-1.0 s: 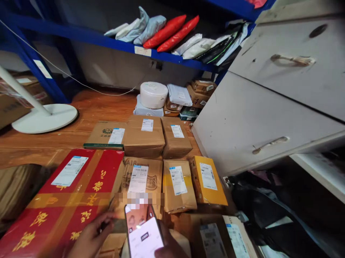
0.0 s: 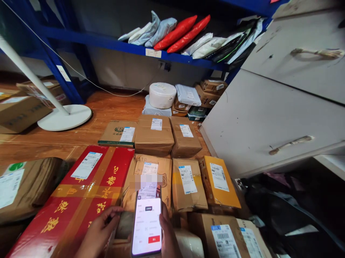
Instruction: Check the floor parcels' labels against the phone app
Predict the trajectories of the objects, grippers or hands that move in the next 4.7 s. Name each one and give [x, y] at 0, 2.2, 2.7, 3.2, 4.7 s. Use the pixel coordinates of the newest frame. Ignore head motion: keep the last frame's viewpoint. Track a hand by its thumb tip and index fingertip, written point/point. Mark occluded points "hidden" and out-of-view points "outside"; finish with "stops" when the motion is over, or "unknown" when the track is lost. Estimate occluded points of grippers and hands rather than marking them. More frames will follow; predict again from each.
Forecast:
smartphone: hidden [63, 184] [63, 185] [49, 192] [92, 193]

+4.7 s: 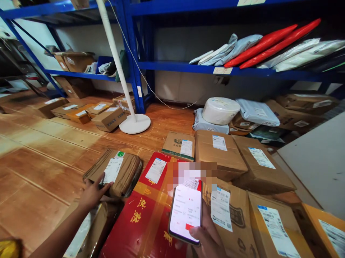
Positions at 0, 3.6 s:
smartphone: [187, 208] [103, 184]
left hand: [110, 184]/[107, 178] [91, 177]/[90, 174]
right hand: [189, 225]/[194, 194] [114, 174]/[110, 171]

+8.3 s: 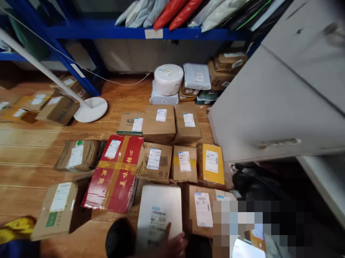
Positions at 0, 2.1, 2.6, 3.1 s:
brown cardboard box with green print and long white label: [58, 208] [90, 253] outside outside
left hand: outside/[186, 256] outside/[70, 256] unknown

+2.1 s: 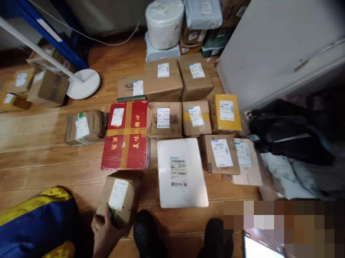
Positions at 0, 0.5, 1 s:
brown cardboard box with green print and long white label: [119, 201] [137, 202] [166, 203]

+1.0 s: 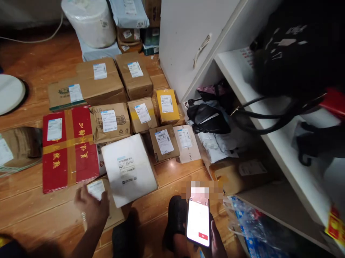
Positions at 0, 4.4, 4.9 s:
smartphone: [198, 219] [200, 173] [196, 175]
brown cardboard box with green print and long white label: [99, 203] [118, 185] hidden
left hand: [110, 185]/[93, 181] [155, 156]/[144, 150] [150, 149]/[145, 143]
right hand: [212, 217]/[197, 210] [201, 184]/[199, 167] [205, 176]/[196, 168]

